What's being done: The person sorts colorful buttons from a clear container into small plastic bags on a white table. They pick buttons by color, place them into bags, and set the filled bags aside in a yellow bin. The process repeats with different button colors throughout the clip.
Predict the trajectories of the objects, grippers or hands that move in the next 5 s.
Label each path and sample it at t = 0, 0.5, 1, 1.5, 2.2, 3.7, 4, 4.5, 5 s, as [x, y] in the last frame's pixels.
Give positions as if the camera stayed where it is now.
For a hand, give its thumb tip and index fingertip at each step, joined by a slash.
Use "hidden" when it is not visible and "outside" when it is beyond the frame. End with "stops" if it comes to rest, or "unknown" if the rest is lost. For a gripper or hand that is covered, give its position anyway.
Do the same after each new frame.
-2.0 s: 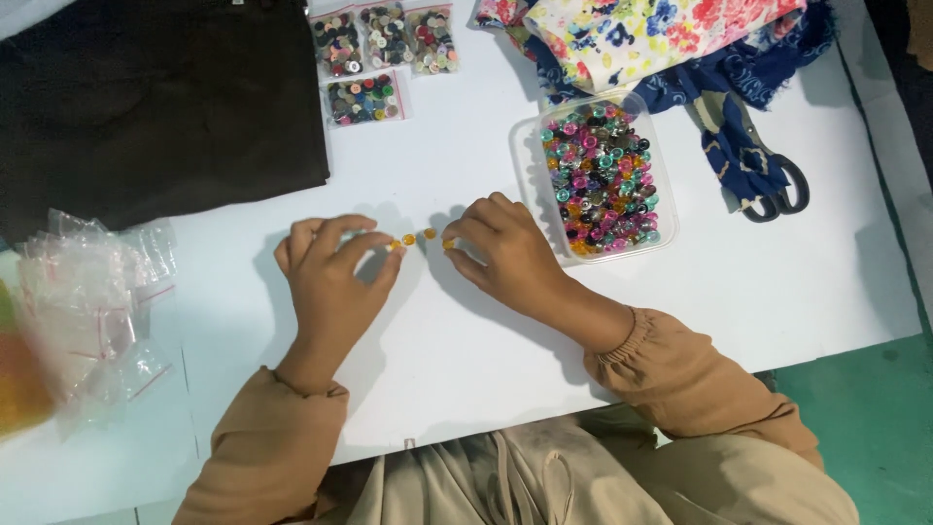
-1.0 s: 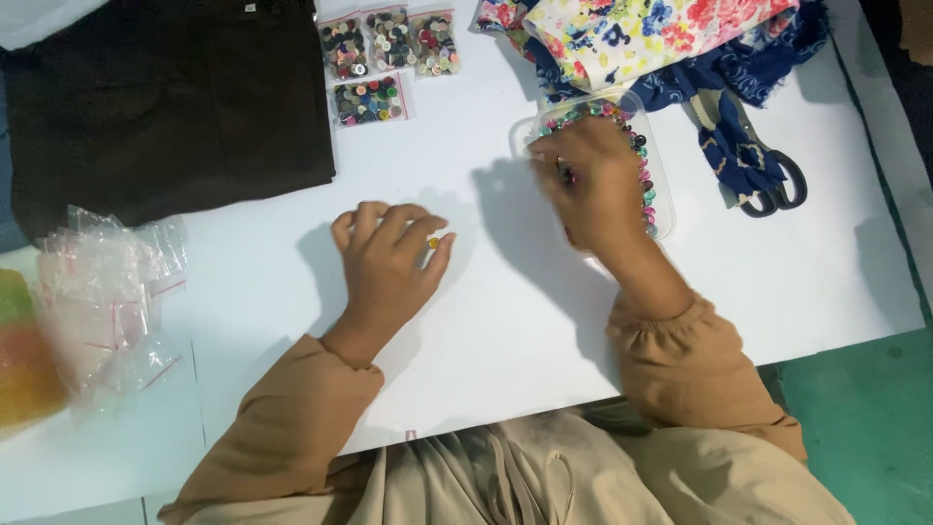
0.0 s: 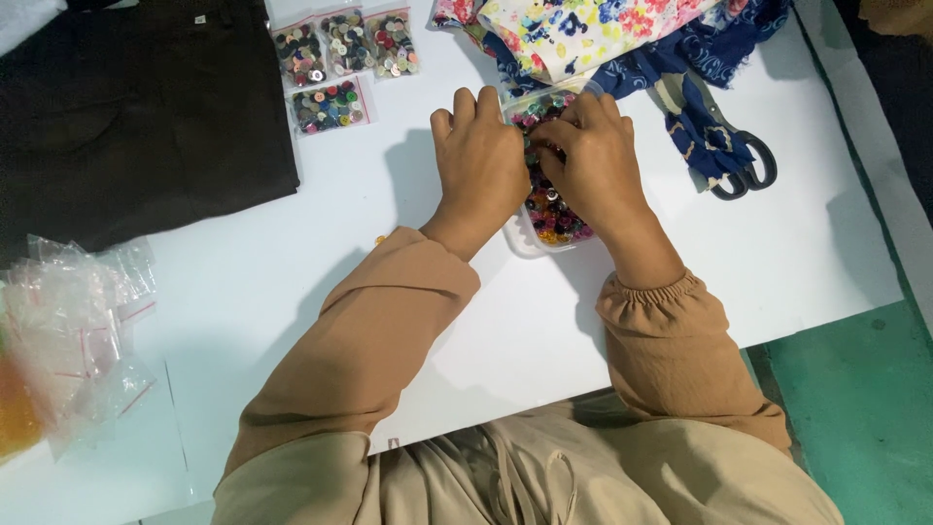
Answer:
orange button: hidden [446, 170] [380, 275] [392, 269] [385, 259] stops
orange button: hidden hidden hidden hidden hidden [419, 258] [385, 293] [394, 278] [391, 274]
orange button: hidden hidden hidden hidden hidden [463, 256] [440, 265] [407, 279] [405, 272]
left hand: [497, 155]/[507, 166] [451, 176]/[446, 170] [377, 279]/[372, 275] [382, 269]/[379, 268] [500, 244]/[504, 235] [418, 267]/[407, 260] [383, 299]/[372, 294] [393, 291]/[379, 277] [254, 347]/[238, 346]
right hand: [544, 145]/[536, 137] [517, 134]/[519, 135] [411, 267]/[406, 257] [411, 271]/[402, 258] [608, 166]/[600, 156] [455, 260]/[465, 250] [416, 289]/[413, 282] [407, 278]/[406, 279] [303, 400]/[312, 402]

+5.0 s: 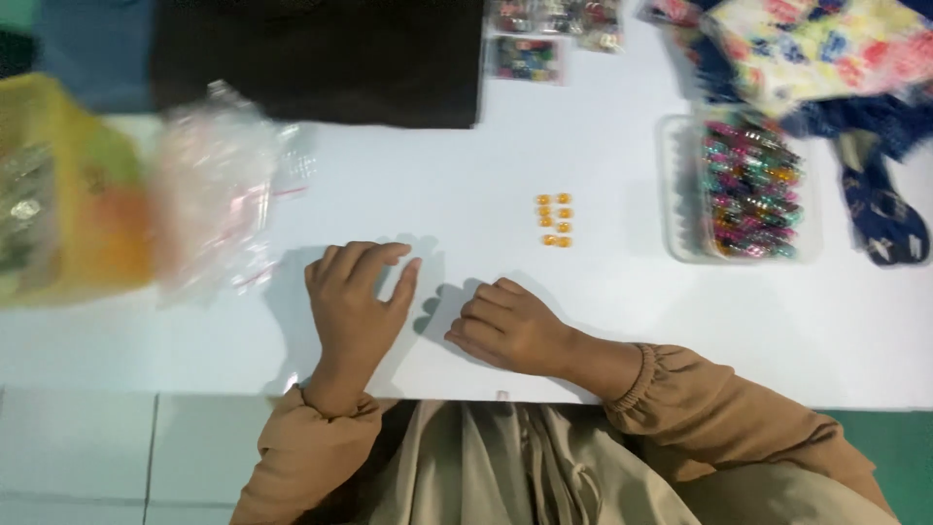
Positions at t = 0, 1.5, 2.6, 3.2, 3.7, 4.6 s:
small clear zip bag: hidden hidden [339, 217] [517, 129] [511, 166] [523, 162]
left hand: [413, 261]/[406, 253] [235, 263]/[185, 230] [342, 236]/[328, 221] [499, 125]/[487, 135] [498, 153]/[505, 169] [530, 174]/[530, 129]
right hand: [449, 327]/[460, 332] [213, 225]/[186, 220] [371, 202]/[365, 206] [582, 108]/[593, 90] [525, 164]/[525, 163] [543, 159]/[548, 139]

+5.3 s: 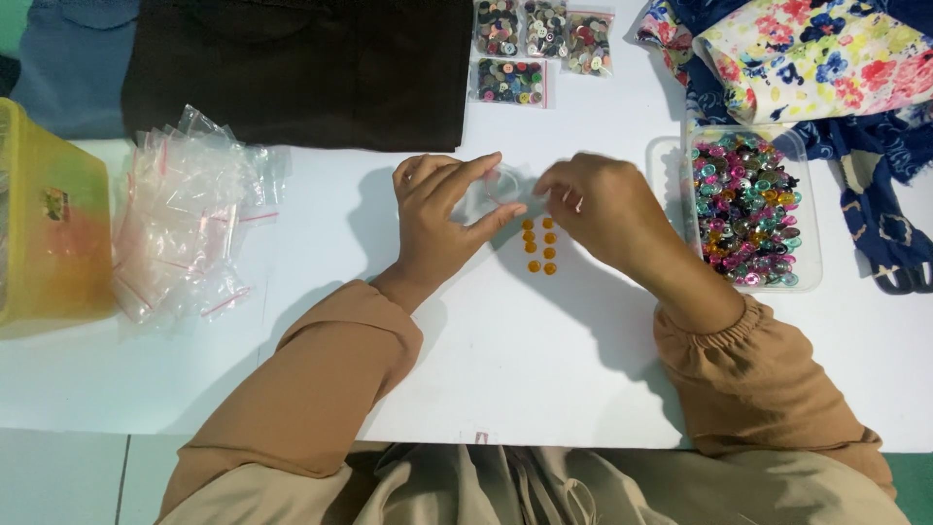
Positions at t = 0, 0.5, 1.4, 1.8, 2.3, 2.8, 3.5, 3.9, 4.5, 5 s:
orange button: [528, 223] [528, 224] [516, 185] hidden hidden hidden hidden hidden hidden hidden
orange button: [529, 236] [529, 236] [529, 236] [529, 236] [530, 234] [527, 219] [521, 193] hidden hidden hidden
right hand: [554, 202]/[543, 190] [542, 229]/[532, 212] [513, 194]/[520, 172] [563, 209]/[545, 187] [549, 243]/[534, 229] [546, 244]/[530, 232] [517, 204]/[516, 181] [555, 199]/[548, 182] [558, 245]/[540, 235] [543, 264]/[528, 255]

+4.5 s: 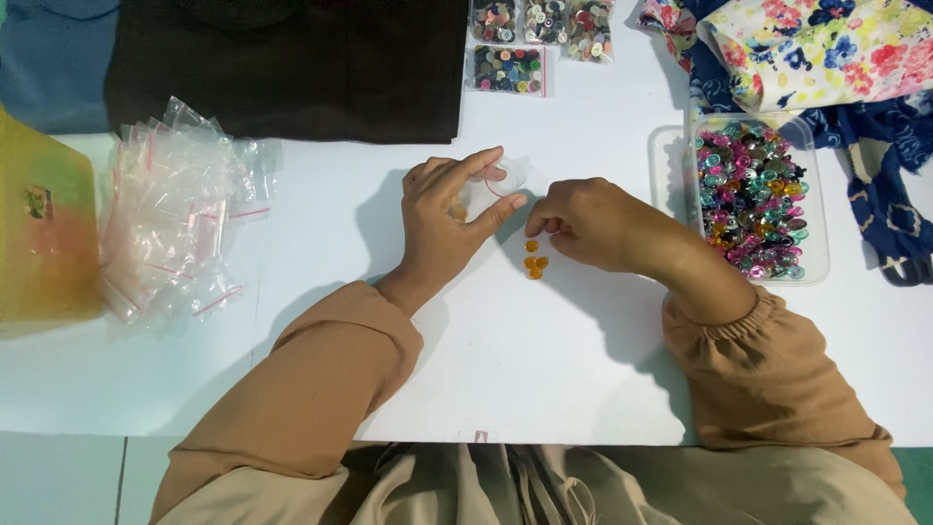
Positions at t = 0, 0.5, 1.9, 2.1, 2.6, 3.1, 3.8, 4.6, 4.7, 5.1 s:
small clear zip bag: [490, 185] [490, 188] [491, 187] [490, 188] [491, 189] [496, 197] [500, 202] [388, 223] [330, 244] outside
orange button: [541, 262] [541, 262] [525, 259] [523, 260] [525, 267] [539, 191] hidden hidden hidden hidden
orange button: [535, 273] [535, 273] [535, 273] [516, 277] [518, 272] [529, 194] hidden hidden hidden hidden
left hand: [519, 197]/[499, 150] [522, 201]/[503, 155] [518, 196]/[501, 151] [519, 196]/[501, 152] [521, 198]/[504, 154] [529, 213]/[513, 166] [529, 210]/[515, 162] [425, 233]/[381, 169] [364, 243]/[322, 196] outside
right hand: [556, 238]/[537, 228] [540, 258]/[525, 249] [526, 245]/[526, 216] [516, 274]/[511, 240] [531, 274]/[514, 266] [535, 204]/[531, 184] [544, 193]/[517, 187] [391, 217]/[390, 204] [324, 232]/[322, 217] outside

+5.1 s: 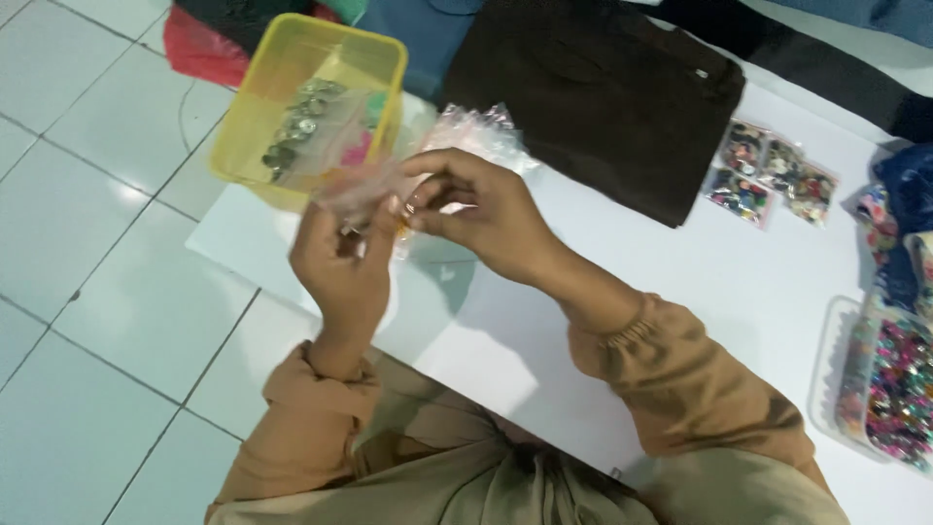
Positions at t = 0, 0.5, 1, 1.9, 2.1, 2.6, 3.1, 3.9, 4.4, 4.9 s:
small clear zip bag: [372, 201] [318, 160] [327, 178] hidden hidden hidden hidden hidden hidden hidden
pink button: hidden hidden hidden hidden hidden hidden hidden [920, 379] [931, 387] [830, 356]
left hand: [389, 204]/[369, 200] [290, 148]/[283, 131] [340, 191]/[328, 186] [600, 231]/[616, 212] [733, 303]/[750, 288] [880, 392]/[894, 384] [896, 383]/[912, 368] [901, 382]/[917, 373] [915, 393]/[928, 380] [810, 361]/[835, 352]
right hand: [408, 222]/[401, 169] [363, 142]/[326, 144] [365, 172]/[359, 175] [645, 272]/[642, 269] [783, 327]/[784, 318] outside [930, 375]/outside outside outside [846, 382]/[848, 381]

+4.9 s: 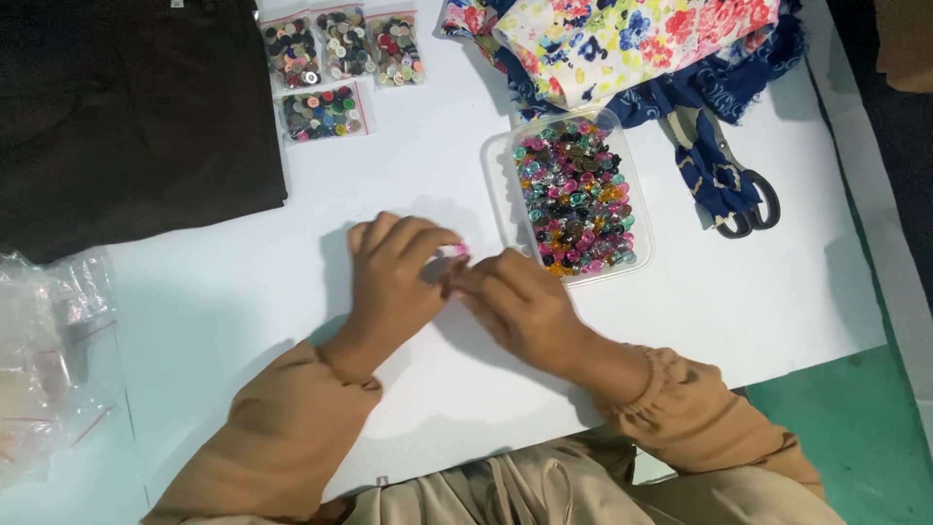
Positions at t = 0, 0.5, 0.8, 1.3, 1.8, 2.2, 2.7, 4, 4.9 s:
pink button: [461, 249] [397, 297] stops
left hand: [460, 260]/[460, 245] [393, 304]/[390, 290] [409, 307]/[405, 277] [545, 231]/[549, 211] [542, 206]/[546, 187] [546, 204]/[549, 189] [556, 195]/[555, 186] [391, 323]/[386, 312] [400, 311]/[387, 302]
right hand: [458, 287]/[460, 284] [421, 283]/[425, 279] [468, 241]/[470, 248] [569, 195]/[569, 181] [578, 193]/[571, 178] [577, 189]/[575, 177] [579, 191]/[580, 178] [428, 300]/[425, 292] [442, 287]/[430, 276]

